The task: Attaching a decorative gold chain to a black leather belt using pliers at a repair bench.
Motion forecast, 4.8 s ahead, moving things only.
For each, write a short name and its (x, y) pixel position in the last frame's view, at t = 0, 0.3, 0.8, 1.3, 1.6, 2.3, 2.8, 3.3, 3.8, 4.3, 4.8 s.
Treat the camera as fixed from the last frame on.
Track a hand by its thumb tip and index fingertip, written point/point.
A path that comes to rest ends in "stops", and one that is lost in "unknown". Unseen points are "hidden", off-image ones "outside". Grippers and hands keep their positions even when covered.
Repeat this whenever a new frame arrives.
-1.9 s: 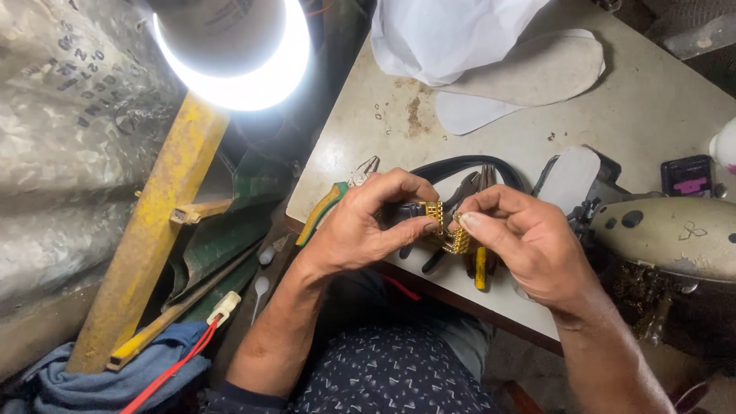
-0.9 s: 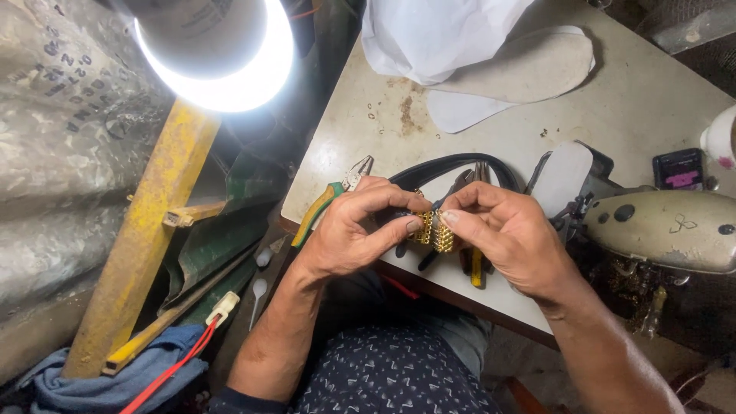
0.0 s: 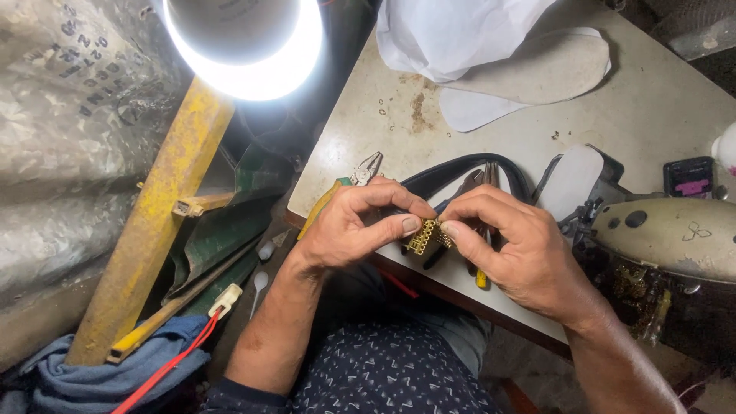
black leather belt: (489, 159) (488, 159) (492, 157) (490, 152) (494, 153) (514, 155) (510, 152) (514, 151) (512, 149) (506, 149) (500, 149)
gold chain with end clasps: (427, 235) (424, 234) (430, 226) (430, 211) (428, 203) (430, 198) (433, 208) (440, 209) (431, 203) (427, 200) (420, 200)
green and yellow pliers: (345, 185) (345, 185) (345, 185) (345, 185) (345, 185) (345, 185) (364, 194) (338, 241) (386, 248) (386, 245) (389, 240)
left hand: (415, 220)/(428, 212) (416, 218)/(428, 213) (426, 219)/(432, 208) (425, 208)/(429, 197) (426, 208)/(429, 198) (423, 209)/(429, 198) (368, 223)/(330, 188) (326, 264)/(316, 256) (359, 262)/(348, 255) (353, 245)/(349, 244) (364, 244)/(347, 245)
right hand: (447, 228)/(443, 227) (444, 228)/(443, 229) (450, 215)/(443, 218) (444, 208)/(438, 206) (437, 208)/(432, 207) (429, 211)/(424, 207) (446, 207)/(441, 199) (460, 219)/(458, 213) (444, 224)/(441, 221) (435, 222)/(431, 216) (432, 214)/(428, 208)

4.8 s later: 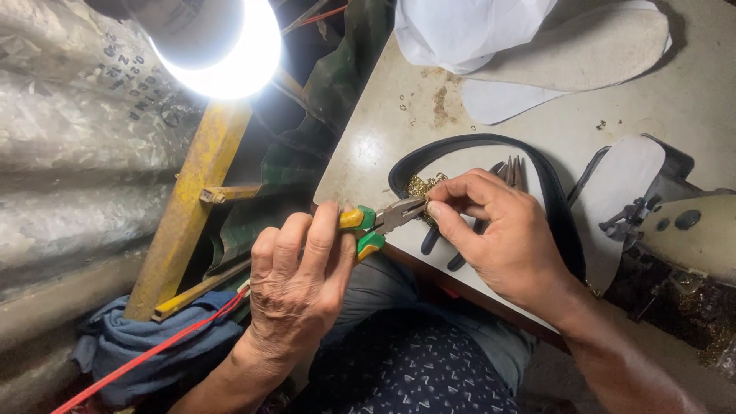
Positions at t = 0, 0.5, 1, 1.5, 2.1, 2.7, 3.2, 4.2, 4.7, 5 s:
black leather belt: (506, 140) (505, 141) (502, 141) (504, 134) (499, 119) (508, 121) (506, 122) stops
gold chain with end clasps: (422, 193) (421, 198) (419, 198) (429, 207) (427, 199) (426, 198) (423, 195) (423, 204) (424, 202) (432, 197)
green and yellow pliers: (368, 228) (369, 225) (368, 226) (351, 211) (363, 235) (366, 239) (371, 234) (369, 225) (362, 219) (363, 219)
left hand: (355, 233)/(342, 233) (353, 226)/(334, 248) (356, 223)/(326, 258) (352, 233)/(341, 222) (362, 244)/(335, 241) (362, 252)/(329, 247) (362, 236)/(332, 258) (368, 241)/(343, 253) (350, 225)/(336, 230) (341, 207)/(341, 207)
right hand: (434, 207)/(431, 202) (435, 201)/(433, 195) (432, 205)/(431, 198) (443, 192)/(438, 185) (447, 208)/(446, 199) (442, 224)/(443, 218) (442, 212)/(443, 210) (432, 205)/(431, 188) (438, 195)/(439, 187) (437, 203)/(436, 194)

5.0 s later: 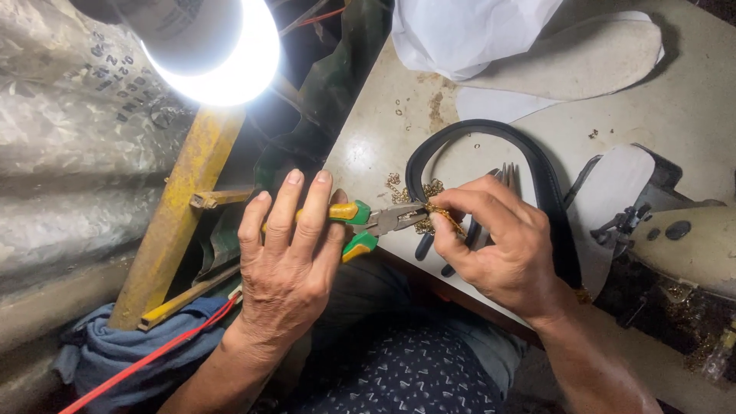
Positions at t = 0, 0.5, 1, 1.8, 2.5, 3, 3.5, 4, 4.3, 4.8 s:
black leather belt: (501, 130) (505, 131) (501, 131) (500, 129) (506, 129) (487, 121) (475, 116) (481, 115) stops
gold chain with end clasps: (431, 205) (435, 210) (435, 214) (432, 211) (434, 224) (455, 229) (464, 220) (476, 226) stops
green and yellow pliers: (361, 225) (363, 228) (363, 228) (363, 225) (346, 183) stops
left hand: (339, 214)/(339, 213) (335, 223)/(335, 221) (339, 222)/(333, 225) (343, 219)/(335, 222) (377, 213)/(369, 203) (431, 200)/(440, 192) (441, 194)/(440, 191) (452, 206)/(446, 204) (455, 219)/(454, 212) (457, 235)/(459, 232)
right hand: (436, 210)/(436, 202) (439, 211)/(433, 207) (437, 210)/(432, 209) (437, 210)/(435, 204) (472, 221)/(465, 206) (489, 233)/(483, 218) (501, 225)/(498, 212) (516, 227)/(513, 217) stops

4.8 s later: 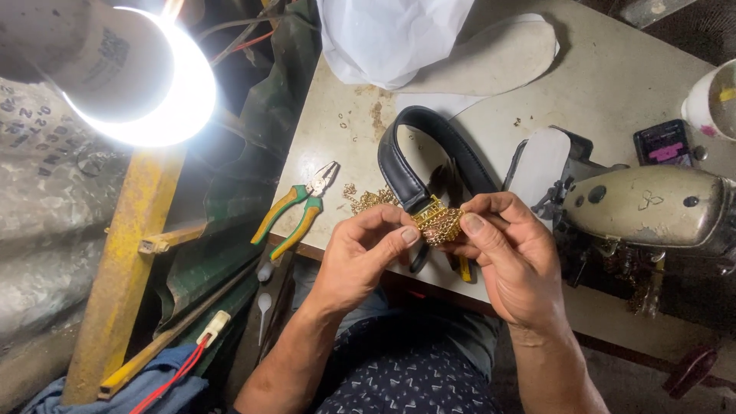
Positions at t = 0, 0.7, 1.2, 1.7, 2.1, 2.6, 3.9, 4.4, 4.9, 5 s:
black leather belt: (425, 118) (433, 114) (431, 122) (430, 115) (433, 107) (438, 96) (444, 108) (427, 115) (429, 106) (432, 99)
gold chain with end clasps: (437, 225) (436, 233) (426, 243) (420, 234) (417, 211) (416, 199) (418, 214) (419, 230) (407, 215) (406, 209)
left hand: (419, 232)/(420, 229) (413, 231)/(415, 221) (400, 223)/(402, 206) (390, 232)/(395, 215) (419, 231)/(411, 209) (404, 206)/(408, 200) (408, 216)/(408, 207) (399, 222)/(403, 211) (380, 234)/(383, 228) (393, 255)/(390, 248)
right hand: (473, 216)/(468, 205) (464, 225)/(458, 214) (451, 234)/(446, 224) (445, 234)/(440, 214) (438, 215)/(437, 193) (436, 200)/(432, 178) (438, 222)/(430, 214) (444, 234)/(437, 225) (470, 209)/(459, 200) (478, 195)/(470, 181)

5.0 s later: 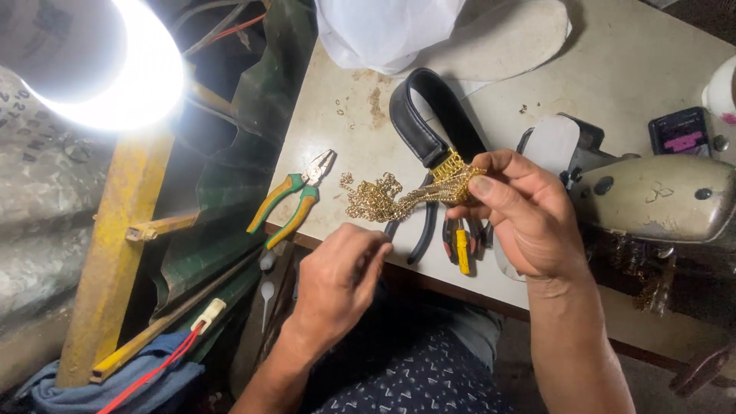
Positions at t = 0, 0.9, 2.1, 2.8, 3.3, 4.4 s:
black leather belt: (431, 84) (431, 76) (420, 97) (419, 95) (423, 99) (440, 111)
gold chain with end clasps: (403, 199) (399, 193) (382, 205) (373, 204) (373, 208) (381, 208)
dark-handled cutting pliers: (421, 214) (434, 231) (363, 279) (358, 268) (362, 267) (383, 257)
left hand: (388, 246)/(385, 239) (408, 239)/(378, 245) (362, 314)/(369, 319) (361, 299)/(374, 294) (362, 302)/(377, 295) (394, 265)/(378, 284)
right hand: (478, 185)/(470, 170) (456, 155)/(453, 138) (432, 216)/(428, 202) (415, 222)/(411, 211) (419, 224)/(413, 209) (417, 226)/(410, 217)

